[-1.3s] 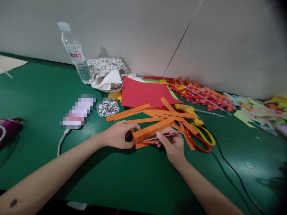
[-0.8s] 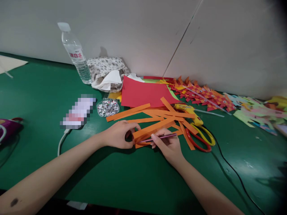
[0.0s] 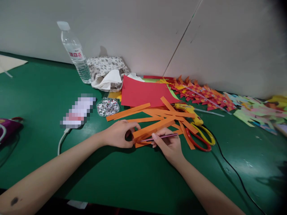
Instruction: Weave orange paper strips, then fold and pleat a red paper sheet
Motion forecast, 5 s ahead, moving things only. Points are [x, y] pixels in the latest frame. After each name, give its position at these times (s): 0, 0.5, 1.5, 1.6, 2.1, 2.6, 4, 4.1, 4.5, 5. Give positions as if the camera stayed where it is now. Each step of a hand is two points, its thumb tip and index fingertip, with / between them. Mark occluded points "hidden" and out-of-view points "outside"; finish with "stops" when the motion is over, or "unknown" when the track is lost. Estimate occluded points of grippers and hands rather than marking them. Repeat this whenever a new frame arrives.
narrow orange paper strip: [157, 140] [157, 140] [157, 140] [157, 140] [157, 140] [157, 140] [161, 151] stops

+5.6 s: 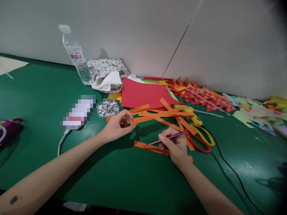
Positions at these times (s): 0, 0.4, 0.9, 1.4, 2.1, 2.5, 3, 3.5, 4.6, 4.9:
pink pen-shaped craft knife: [165, 139] [181, 131] [190, 127] [179, 130] [182, 125] [175, 127] [175, 131] [172, 141] [168, 136] [171, 133]
wide folded orange paper strip: [150, 117] [137, 105] [138, 107] [152, 120] [151, 130] [149, 135] stops
narrow orange paper strip: [163, 151] [170, 147] [176, 137] hidden hidden hidden hidden hidden hidden hidden
left hand: [134, 126]/[131, 121] [133, 124]/[127, 118] [134, 124]/[128, 118] [138, 137]/[135, 126] [130, 141]/[138, 132] [135, 133]/[138, 129] [137, 137]/[141, 131] [137, 136]/[139, 136] stops
right hand: [160, 134]/[163, 142] [175, 125]/[174, 130] [181, 122]/[181, 126] [174, 130]/[171, 122] [177, 129]/[174, 118] [170, 128]/[167, 118] [167, 128]/[171, 120] [165, 133]/[161, 129] [162, 131]/[160, 125] [162, 131]/[163, 125]

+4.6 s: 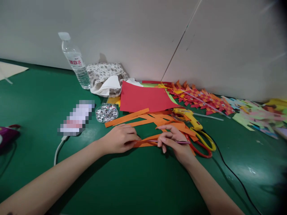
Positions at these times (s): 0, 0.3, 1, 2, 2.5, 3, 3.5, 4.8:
pink pen-shaped craft knife: [168, 142] [171, 140] [165, 140] [169, 137] [176, 136] [161, 141] [165, 138] [162, 140]
right hand: [161, 136]/[160, 130] [162, 137]/[163, 130] [157, 135]/[159, 142] [160, 134]/[162, 139] [166, 131]/[170, 138] [152, 139]/[154, 142] [158, 135]/[160, 140] [153, 138]/[154, 143]

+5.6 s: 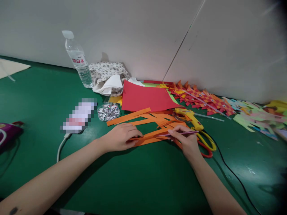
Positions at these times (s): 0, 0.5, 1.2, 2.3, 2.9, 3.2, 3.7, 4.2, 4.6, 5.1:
pink pen-shaped craft knife: [177, 134] [168, 138] [166, 137] [166, 137] [176, 133] [177, 132] [182, 130] [185, 131] [174, 134] [165, 136]
left hand: [137, 141]/[140, 138] [137, 141]/[141, 139] [137, 141]/[141, 139] [137, 141]/[141, 139] [137, 140]/[141, 139] [137, 140]/[141, 139] [136, 140]/[141, 138] [131, 137]/[139, 136] [136, 135]/[140, 132] [135, 135]/[139, 135]
right hand: [168, 129]/[171, 135] [160, 134]/[161, 140] [157, 133]/[159, 139] [158, 133]/[160, 140] [167, 130]/[169, 134] [168, 130]/[171, 134] [173, 127]/[176, 132] [176, 127]/[179, 132] [165, 130]/[166, 135] [156, 133]/[158, 139]

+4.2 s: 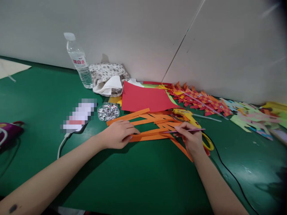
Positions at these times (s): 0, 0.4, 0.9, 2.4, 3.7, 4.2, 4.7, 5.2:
pink pen-shaped craft knife: [183, 131] [172, 133] [163, 136] [167, 135] [163, 139] stops
wide folded orange paper strip: [148, 136] [147, 133] [144, 135] [138, 137] stops
left hand: [130, 136]/[138, 135] [136, 134]/[139, 132] [135, 134]/[138, 134] [134, 137]/[137, 135] stops
right hand: [174, 126]/[177, 132] [164, 129]/[165, 135] [155, 133]/[157, 139] [160, 132]/[161, 136] [154, 137]/[155, 141] [152, 138]/[153, 141] [152, 138]/[152, 141] [155, 137]/[156, 141]

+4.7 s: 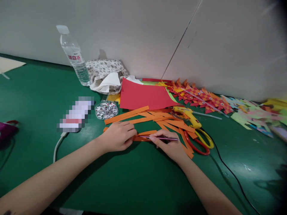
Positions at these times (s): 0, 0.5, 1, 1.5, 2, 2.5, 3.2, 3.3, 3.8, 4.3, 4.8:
pink pen-shaped craft knife: [160, 138] [162, 138] [166, 136] [172, 132] [178, 130] [183, 131] [161, 135] [163, 134] [176, 130] [177, 131] [181, 129]
right hand: [151, 137]/[151, 140] [154, 136]/[155, 140] [158, 135]/[160, 138] [164, 130]/[166, 134] [170, 129]/[172, 132] [174, 129]/[175, 132] [153, 134]/[154, 137] [155, 133]/[156, 136] [167, 129]/[170, 132] [168, 129]/[171, 132] [173, 126]/[175, 130]

